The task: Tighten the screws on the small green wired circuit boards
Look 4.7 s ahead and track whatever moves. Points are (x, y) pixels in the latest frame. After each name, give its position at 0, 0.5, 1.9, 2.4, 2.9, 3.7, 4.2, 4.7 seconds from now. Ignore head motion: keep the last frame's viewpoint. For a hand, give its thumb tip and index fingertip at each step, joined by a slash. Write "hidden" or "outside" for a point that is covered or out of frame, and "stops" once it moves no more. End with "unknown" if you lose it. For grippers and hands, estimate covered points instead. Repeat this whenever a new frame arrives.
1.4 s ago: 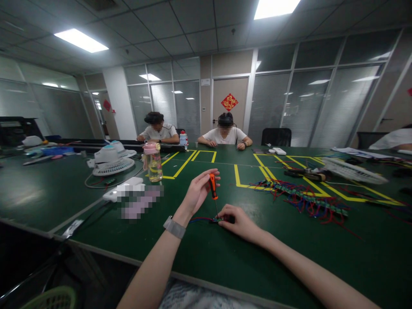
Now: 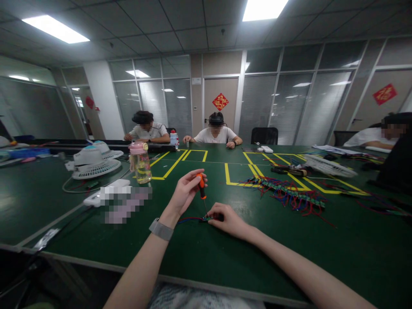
orange and black screwdriver: (202, 191) (202, 191) (204, 190) (205, 190) (202, 192) (204, 190) (200, 186) (191, 182)
left hand: (201, 178)/(202, 171) (201, 178)/(203, 171) (201, 176)/(207, 169) (205, 178)/(209, 170) (204, 178)/(206, 173) (206, 179)/(209, 171) (207, 178)/(210, 173) (194, 169)/(197, 166)
right hand: (210, 223)/(206, 219) (211, 223)/(206, 220) (211, 223)/(206, 221) (211, 223)/(206, 221) (210, 223)/(206, 221) (208, 222)/(205, 220) (200, 211)/(197, 210) (198, 209)/(197, 207)

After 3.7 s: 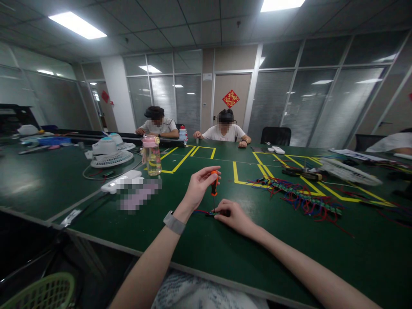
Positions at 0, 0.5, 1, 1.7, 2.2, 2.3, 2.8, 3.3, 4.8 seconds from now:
orange and black screwdriver: (214, 186) (210, 181) (201, 177) stops
left hand: (217, 175)/(220, 168) (218, 174)/(221, 169) (204, 164)/(207, 162) (205, 165)/(209, 160) (207, 168)/(209, 162) (207, 168)/(210, 163) (204, 166)/(207, 161) stops
right hand: (216, 217)/(213, 215) (207, 207)/(205, 205) (206, 204)/(205, 202) stops

